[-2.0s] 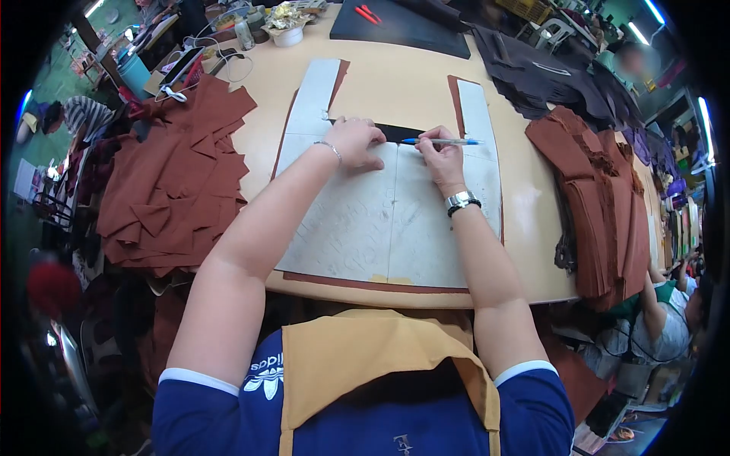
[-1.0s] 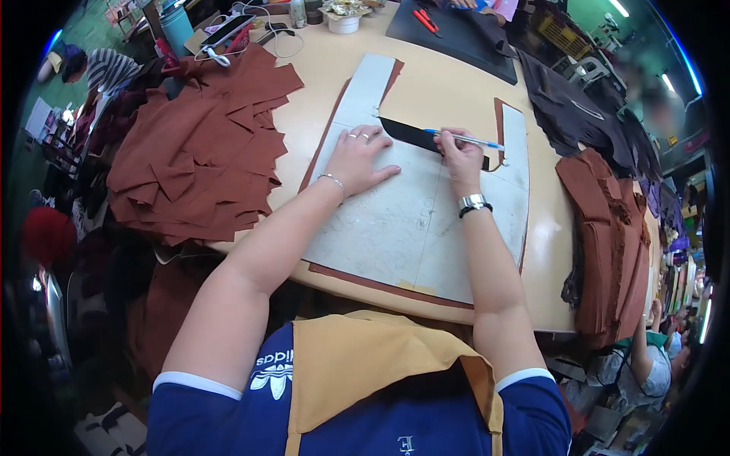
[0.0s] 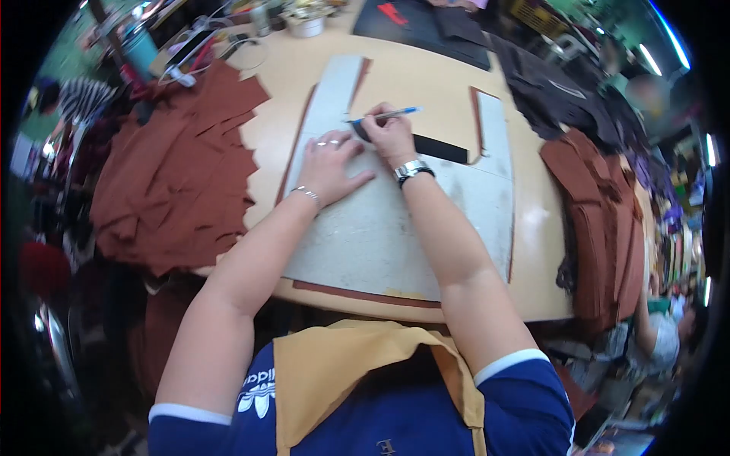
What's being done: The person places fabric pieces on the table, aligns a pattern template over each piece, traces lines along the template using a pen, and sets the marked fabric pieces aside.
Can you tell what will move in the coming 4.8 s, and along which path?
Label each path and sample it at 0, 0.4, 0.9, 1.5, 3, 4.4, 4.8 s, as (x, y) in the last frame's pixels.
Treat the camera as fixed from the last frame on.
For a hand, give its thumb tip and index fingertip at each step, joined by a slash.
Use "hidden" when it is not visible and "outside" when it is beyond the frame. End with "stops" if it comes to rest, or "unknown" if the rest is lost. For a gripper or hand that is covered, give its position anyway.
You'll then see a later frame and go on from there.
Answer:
blue ballpoint pen: (383, 115) (519, 165) (512, 165) (531, 235) (500, 233) (500, 234) (487, 245)
pale grey pattern template: (408, 214) (408, 214) (408, 214) (416, 229) (587, 213) stops
rust-brown fabric piece: (371, 298) (371, 298) (371, 298) (371, 298) (212, 243) (155, 401) (155, 401)
left hand: (369, 176)/(357, 150) (370, 174)/(358, 148) (368, 173)/(358, 147) (378, 195)/(363, 165) (122, 219)/(128, 207) (147, 214)/(146, 199) (286, 190)/(287, 182)
right hand: (369, 117)/(369, 119) (500, 154)/(499, 155) (496, 157)/(495, 159) (521, 219)/(525, 214) (484, 226)/(495, 207) (485, 228)/(494, 211) (463, 238)/(468, 217)

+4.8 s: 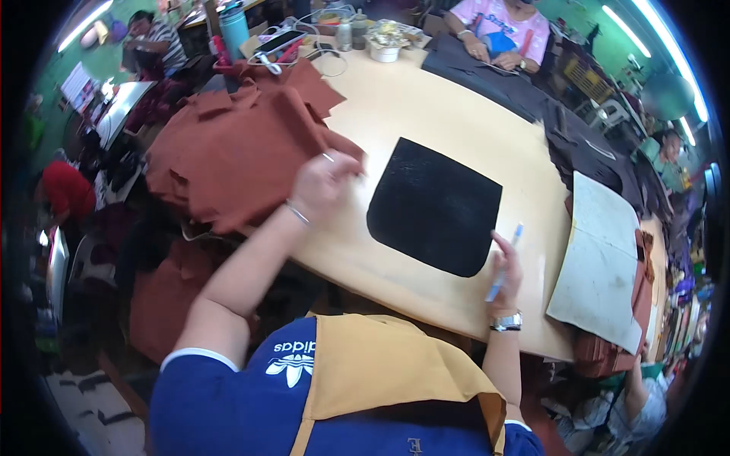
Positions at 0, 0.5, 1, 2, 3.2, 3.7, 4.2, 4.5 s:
blue ballpoint pen: (505, 262) (506, 275) (604, 292) (632, 341) (504, 284) (479, 281) (499, 288) (542, 306)
rust-brown fabric piece: (262, 154) (382, 207) (432, 244) (559, 263) (526, 262) (519, 257) (484, 276) (482, 276)
rust-brown fabric piece: hidden (286, 154) (374, 189) (387, 173) (284, 126) (257, 114) stops
left hand: (353, 174)/(356, 169) (370, 273)/(381, 264) (353, 200)/(340, 172) (304, 119)/(302, 116) (371, 158)/(353, 136) (453, 280)/(462, 260) (439, 264)/(445, 245) (411, 247)/(426, 240)
right hand: (486, 253)/(493, 236) (493, 265)/(490, 255) (600, 285)/(602, 262) (652, 324)/(661, 315) (478, 277)/(484, 266) (451, 284)/(456, 269) (472, 290)/(477, 275) (509, 298)/(515, 290)

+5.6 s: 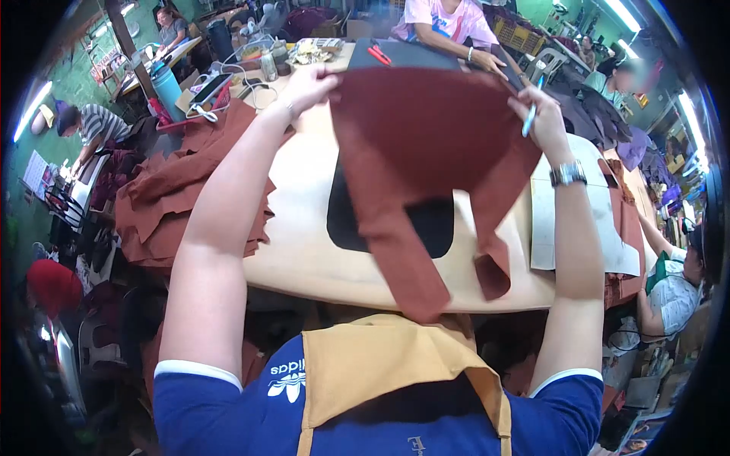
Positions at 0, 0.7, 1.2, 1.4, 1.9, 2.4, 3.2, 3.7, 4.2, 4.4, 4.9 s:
blue ballpoint pen: (533, 107) (507, 203) (500, 270) (495, 287) (512, 284) (512, 278) (526, 283) hidden hidden hidden (518, 246)
pale grey pattern template: (591, 207) (591, 207) (591, 207) (591, 207) (591, 207) (591, 207) (591, 207) (565, 192) (555, 144) (483, 171) (399, 216)
rust-brown fabric piece: (428, 137) (409, 153) (399, 210) (397, 225) (398, 230) (401, 233) (399, 295) stops
left hand: (335, 74)/(339, 71) (332, 189)/(335, 184) (326, 257)/(327, 252) (323, 275)/(324, 270) (329, 273)/(322, 256) (339, 105)/(314, 107) (322, 164)/(311, 145) (323, 255)/(314, 223) (314, 233)/(309, 199) (337, 196)/(351, 187) (314, 215)/(300, 194)
right hand: (515, 99)/(523, 98) (494, 195)/(495, 187) (488, 268)/(487, 261) (486, 287)/(485, 280) (488, 285)/(498, 273) (499, 271)/(502, 267) (518, 272)/(525, 264) (580, 247)/(581, 250) (626, 155)/(621, 141) (612, 164)/(595, 139) (502, 239)/(508, 226)

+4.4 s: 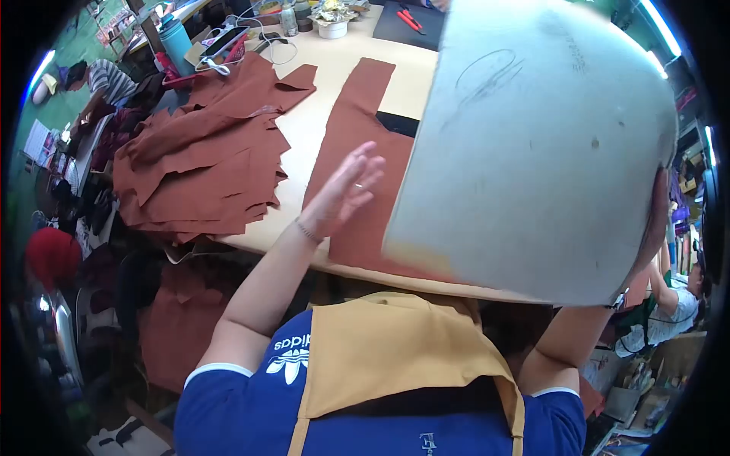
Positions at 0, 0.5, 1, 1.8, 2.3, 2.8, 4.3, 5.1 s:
blue ballpoint pen: hidden (539, 237) (534, 235) (532, 231) (538, 238) (539, 237) (482, 150) (473, 146)
pale grey pattern template: (536, 160) (427, 204) (428, 199) (428, 198) (420, 197) (430, 200) stops
left hand: (364, 163)/(377, 153) (331, 180)/(317, 156) (337, 180)/(323, 156) (338, 182)/(322, 156) (332, 179)/(320, 157) (333, 177)/(320, 158) (422, 166)/(425, 144) (395, 161)/(389, 142)
right hand: (658, 182)/(644, 152) (524, 228)/(531, 215) (516, 227)/(526, 216) (517, 228)/(525, 220) (522, 229)/(528, 222) (522, 230)/(527, 223) (465, 146)/(465, 144) (455, 140)/(455, 141)

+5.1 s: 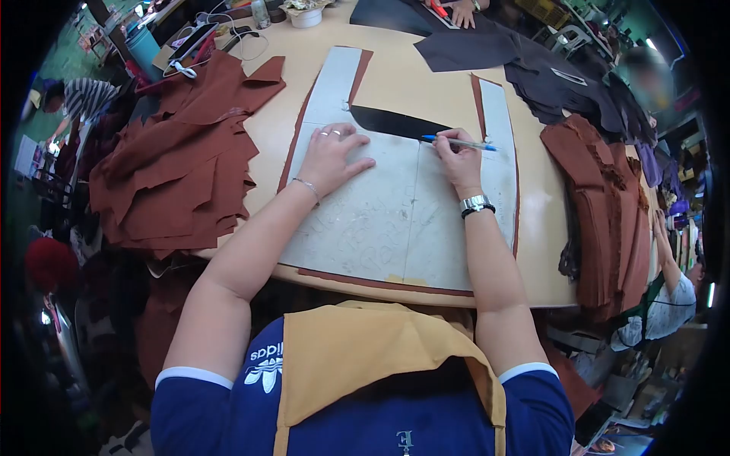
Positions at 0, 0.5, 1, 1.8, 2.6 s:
blue ballpoint pen: (459, 141) (396, 102) (378, 103) (519, 150) (527, 153)
right hand: (438, 135)/(438, 136) (375, 104)/(376, 105) (358, 107)/(360, 107) (501, 142)/(500, 143) (510, 142)/(507, 143)

